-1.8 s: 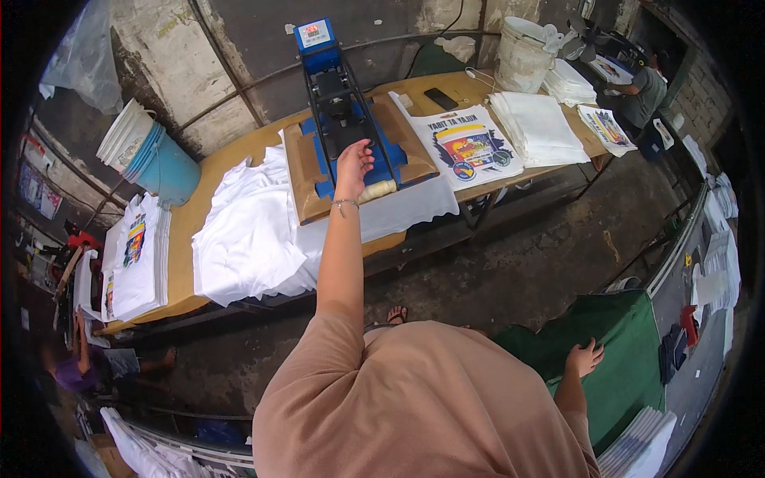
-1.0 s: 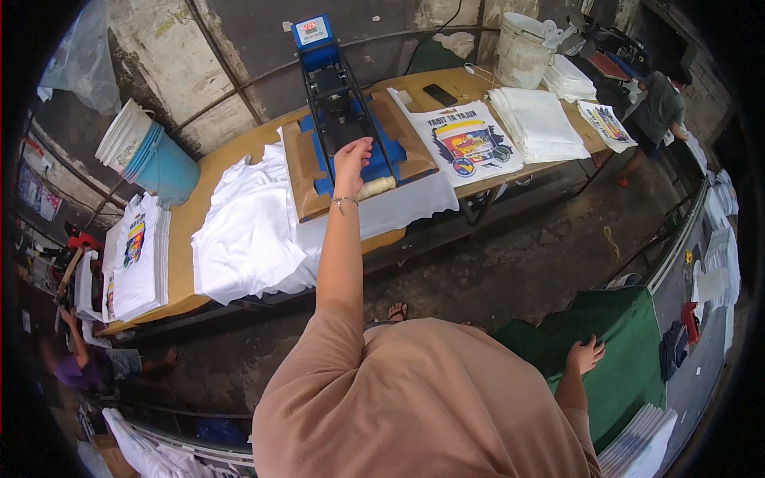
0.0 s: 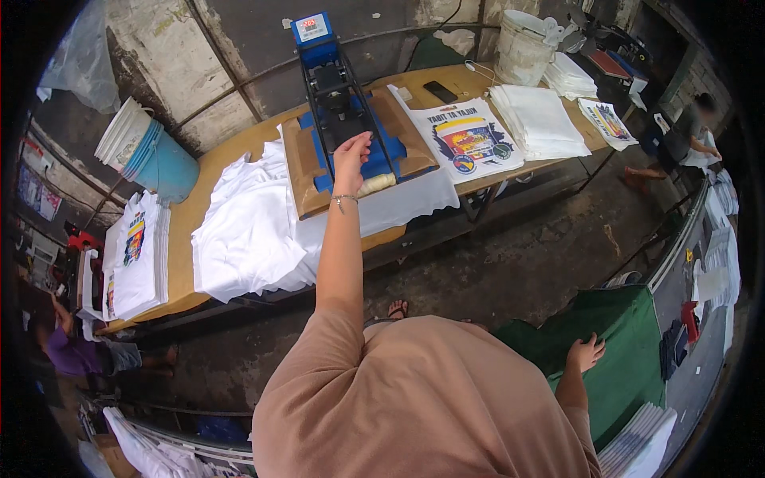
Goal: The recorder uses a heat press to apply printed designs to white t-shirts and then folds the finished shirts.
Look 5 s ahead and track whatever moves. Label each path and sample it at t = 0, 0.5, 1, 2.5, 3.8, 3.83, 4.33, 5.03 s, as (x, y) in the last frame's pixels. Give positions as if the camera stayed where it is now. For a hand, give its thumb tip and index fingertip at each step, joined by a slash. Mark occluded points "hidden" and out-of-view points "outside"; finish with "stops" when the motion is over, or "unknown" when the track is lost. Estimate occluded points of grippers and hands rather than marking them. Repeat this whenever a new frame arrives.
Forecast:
left hand: (368, 136)/(369, 136) (349, 130)/(366, 132) (366, 133)/(364, 136) (361, 132)/(372, 135) (370, 139)/(371, 133) stops

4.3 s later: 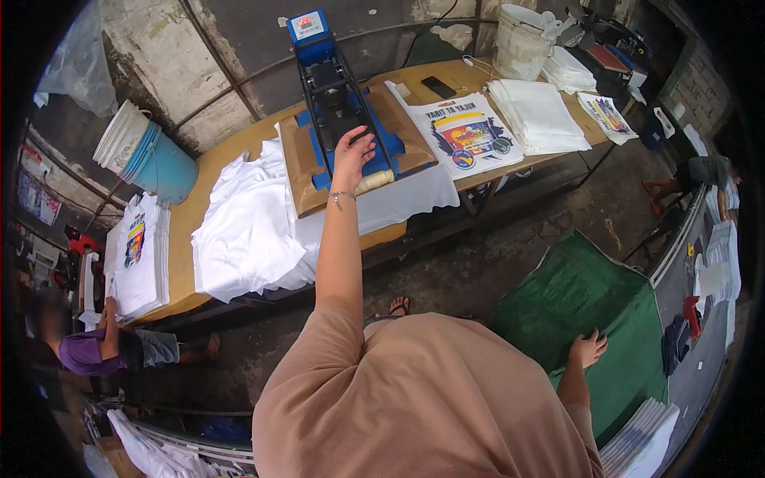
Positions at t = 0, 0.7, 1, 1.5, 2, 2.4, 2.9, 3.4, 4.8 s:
left hand: (370, 137)/(365, 129) (365, 136)/(358, 127) (365, 137)/(357, 127) (365, 135)/(358, 126) (426, 189)/(403, 169) (422, 214)/(392, 196) (426, 229)/(393, 211) (430, 230)/(401, 211) (439, 236)/(400, 208)
right hand: (586, 339)/(598, 330) (586, 339)/(598, 330) (586, 339)/(598, 330) (586, 339)/(598, 330) (544, 278)/(554, 245) (437, 289)/(441, 225) (441, 288)/(442, 234) (452, 285)/(449, 238) (464, 283)/(461, 243)

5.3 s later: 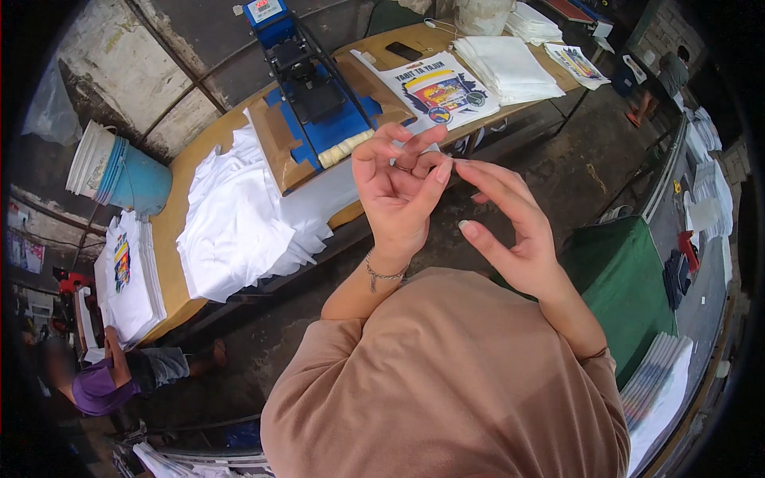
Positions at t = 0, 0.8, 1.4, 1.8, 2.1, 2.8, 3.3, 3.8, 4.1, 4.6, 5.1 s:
blue heat press: (314, 98) (314, 98) (308, 98) (316, 100) (315, 96) (340, 11) stops
white transfer paper sheet: hidden hidden hidden hidden hidden hidden (351, 128) (480, 63) (498, 83) (503, 66) (503, 66)
left hand: (445, 175)/(398, 147) (460, 172)/(465, 164) (369, 144)/(353, 130) (350, 164)/(339, 165) (353, 168)/(338, 168) (192, 98)/(172, 91) (284, 105)/(272, 107) (442, 76)/(438, 71) (455, 99)/(453, 91) (445, 135)/(442, 130) (475, 161)/(473, 164)
right hand: (470, 227)/(466, 171) (482, 218)/(469, 172) (413, 182)/(399, 154) (358, 166)/(356, 160) (357, 168)/(360, 160) (435, 77)/(441, 77) (403, 90)/(410, 87) (533, 73)/(534, 73) (539, 83)/(543, 84) (479, 63)/(484, 59) (394, 65)/(406, 56)

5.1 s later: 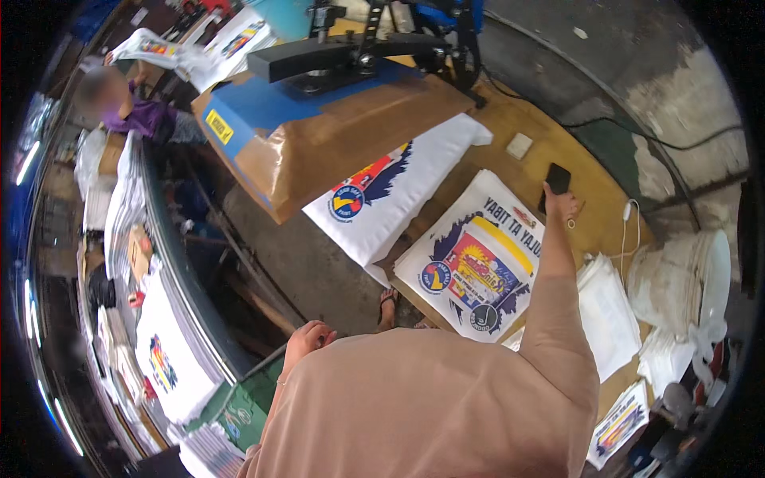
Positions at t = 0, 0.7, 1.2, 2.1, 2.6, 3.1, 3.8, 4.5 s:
printed white t-shirt: (382, 185) (382, 185) (287, 201) (107, 355) (113, 356) (107, 385) (117, 364) (128, 344)
left hand: (333, 335)/(327, 333) (263, 235)/(266, 234) (269, 169)/(285, 171) (141, 420)/(134, 408) (134, 453)/(136, 449) (122, 462)/(124, 463) (188, 420)/(191, 417) (215, 390)/(216, 396)
right hand: (543, 185)/(568, 195) (481, 220)/(488, 216) (389, 284)/(388, 276) (113, 182)/(116, 189) (72, 297)/(75, 300) (68, 325)/(69, 327) (128, 300)/(133, 301) (158, 273)/(156, 274)

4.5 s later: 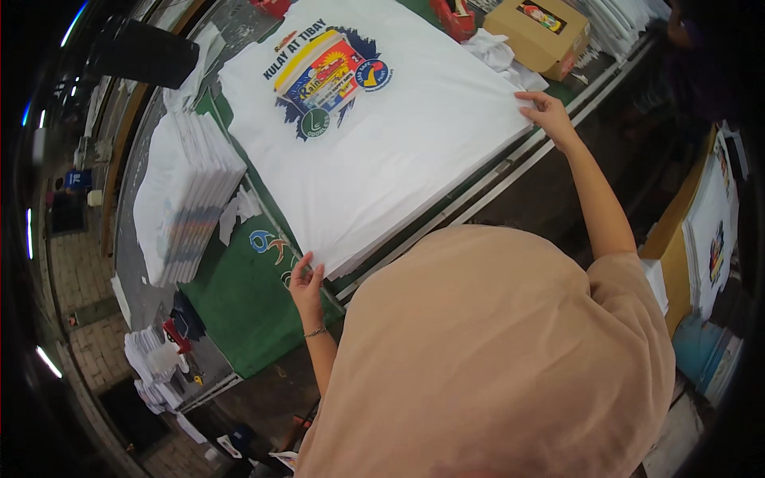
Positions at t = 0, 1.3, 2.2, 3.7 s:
plain white t-shirt: (654, 284) (600, 333) (616, 345) (520, 406)
left hand: (322, 266)/(310, 254) (634, 224)/(633, 220) (656, 303)/(658, 302) (600, 403)/(602, 401)
right hand: (522, 111)/(518, 98) (580, 391)/(576, 398) (579, 399)/(576, 399) (450, 477)/outside

